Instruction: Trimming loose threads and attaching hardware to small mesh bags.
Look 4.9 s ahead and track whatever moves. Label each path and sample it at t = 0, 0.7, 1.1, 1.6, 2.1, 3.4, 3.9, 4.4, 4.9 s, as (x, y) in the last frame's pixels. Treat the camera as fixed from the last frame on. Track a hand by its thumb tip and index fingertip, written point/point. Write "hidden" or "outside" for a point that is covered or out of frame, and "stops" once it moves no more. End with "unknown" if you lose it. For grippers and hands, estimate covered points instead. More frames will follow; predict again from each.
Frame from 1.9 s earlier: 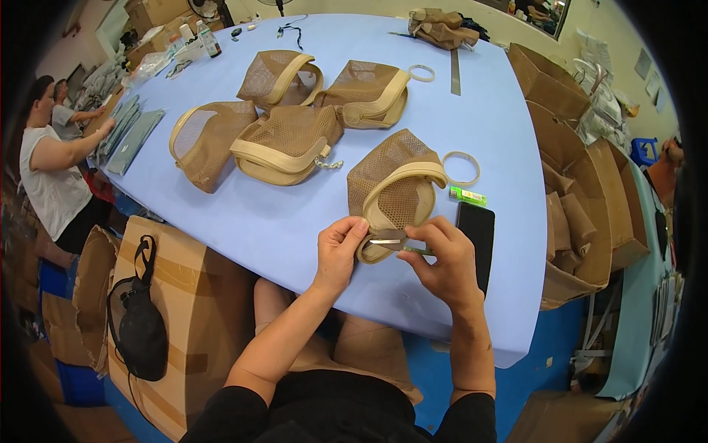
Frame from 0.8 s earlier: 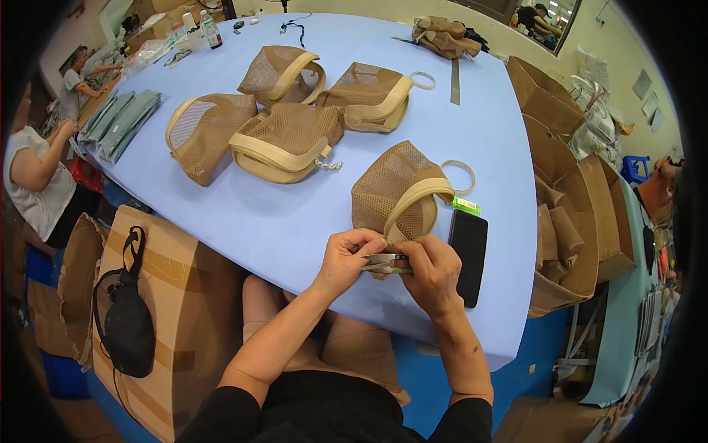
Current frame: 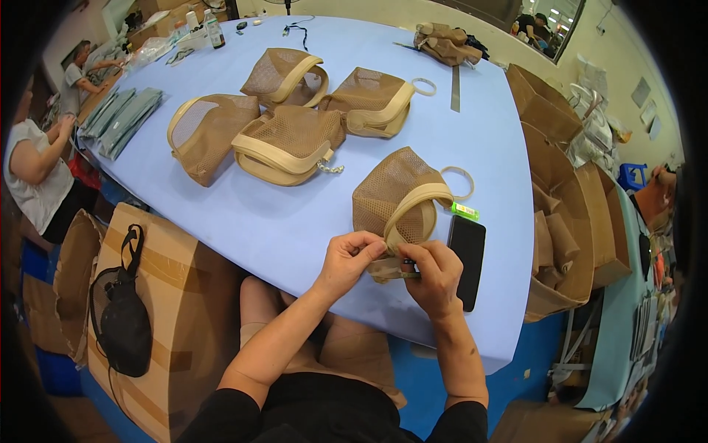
metal thread snips: (396, 268) (394, 267) (427, 247) (415, 247) (410, 247) (404, 245) stops
right hand: (408, 258)/(407, 249) (400, 258)/(407, 254) (425, 249)/(436, 234) (412, 256)/(426, 238) (410, 257)/(423, 241) (413, 252)/(421, 239) stops

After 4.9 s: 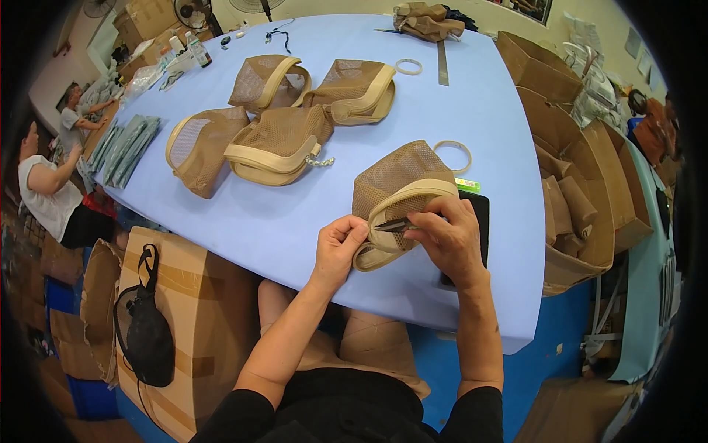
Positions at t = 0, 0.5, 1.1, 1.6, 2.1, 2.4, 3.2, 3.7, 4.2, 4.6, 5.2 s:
tan mesh zipper bag: (399, 197) (400, 197) (402, 200) (399, 201) (348, 193) (363, 183) (402, 199) (377, 216) (375, 225) (374, 231) (372, 250)
metal thread snips: (400, 225) (401, 227) (456, 210) (460, 211) (397, 256) (427, 247) (474, 211) (461, 222) (454, 231) (453, 235) (461, 203)
left hand: (364, 225)/(371, 232) (364, 226)/(371, 233) (387, 246)/(382, 240) (397, 259)/(389, 243) (306, 179)/(300, 177) (327, 193)/(316, 174) (359, 232)/(370, 223) (337, 201)/(317, 181) (371, 261)/(367, 228) (290, 241)/(369, 221) (252, 258)/(339, 217)
right hand: (412, 233)/(417, 219) (411, 234)/(416, 221) (431, 215)/(452, 190) (450, 198)/(455, 185) (395, 249)/(394, 228) (400, 244)/(415, 212) (439, 210)/(445, 211) (431, 221)/(441, 225) (425, 228)/(437, 231) (428, 232)/(435, 233) (446, 202)/(442, 184)

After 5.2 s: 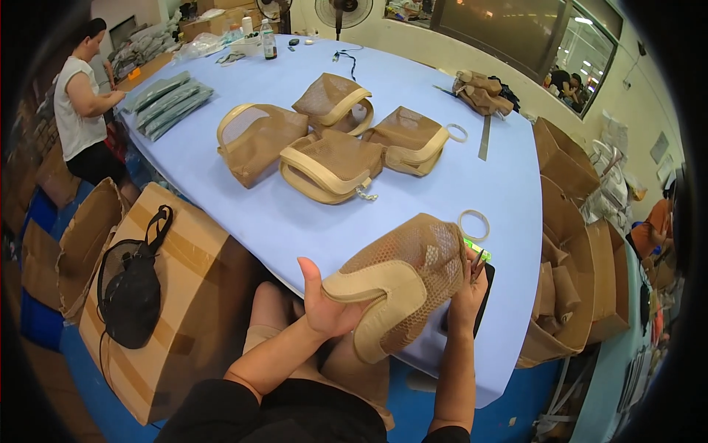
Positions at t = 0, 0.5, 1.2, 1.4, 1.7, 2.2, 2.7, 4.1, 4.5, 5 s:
tan mesh zipper bag: (398, 284) (390, 289) (382, 283) (376, 273) (370, 278) (354, 251) (352, 248) (371, 232) (390, 229) (390, 228)
metal thread snips: (477, 265) (462, 260) (458, 266) (456, 268) (456, 271) (458, 264) (450, 269) (456, 259) (475, 248) (472, 249)
left hand: (292, 258)/(381, 247) (339, 291)/(375, 277) (282, 260)/(352, 251) (280, 250)/(349, 232) (273, 279)/(326, 235) (285, 219)/(348, 199) (282, 218)/(339, 201) (376, 302)/(383, 275) (392, 306)/(397, 276) (394, 305)/(399, 276)
right hand: (466, 261)/(464, 245) (437, 268)/(438, 273) (438, 265)/(439, 270) (437, 271)/(441, 278) (432, 274)/(437, 281) (445, 265)/(433, 262) (432, 267)/(425, 256) (439, 255)/(443, 242) (459, 249)/(462, 244) (455, 249)/(462, 242)

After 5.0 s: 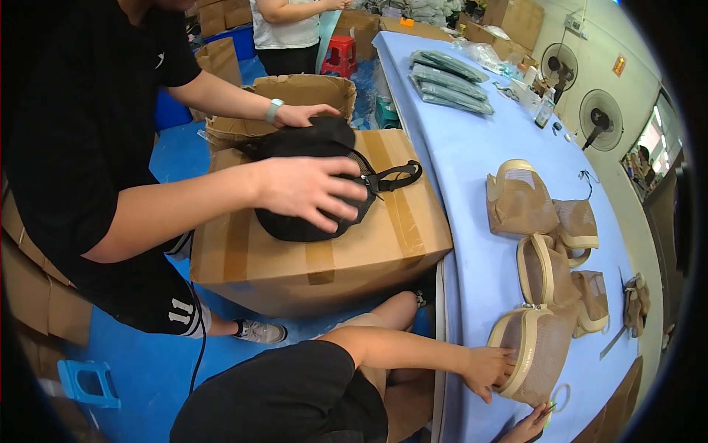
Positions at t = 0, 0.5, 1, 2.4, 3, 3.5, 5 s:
left hand: (483, 401)/(504, 387) (485, 404)/(505, 387) (485, 403)/(504, 388) (378, 206)/(381, 197) (422, 220)/(418, 199) (425, 334)/(434, 322) (421, 384)/(414, 384)

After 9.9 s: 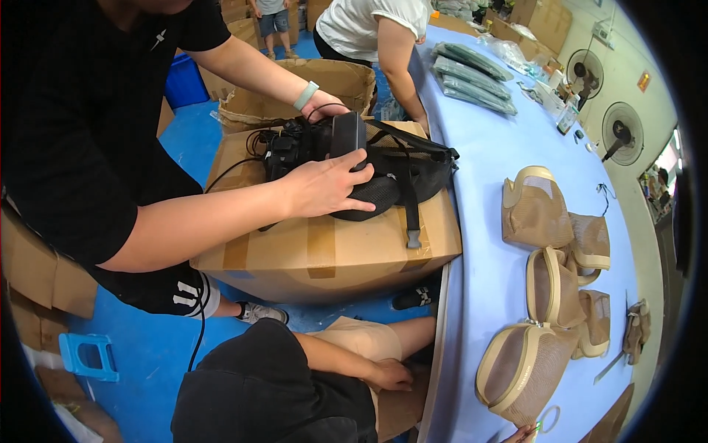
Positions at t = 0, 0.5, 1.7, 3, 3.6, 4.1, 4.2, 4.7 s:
black mesh waist bag: (424, 164) (424, 164) (424, 164) (433, 135) (427, 124) (431, 124) (432, 124) (446, 129)
left hand: (408, 390)/(404, 385) (408, 391)/(404, 387) (492, 200)/(483, 177) (475, 129)/(476, 117) (430, 94)/(477, 102) (478, 118)/(483, 102) (472, 111)/(483, 107) (479, 107)/(490, 132)

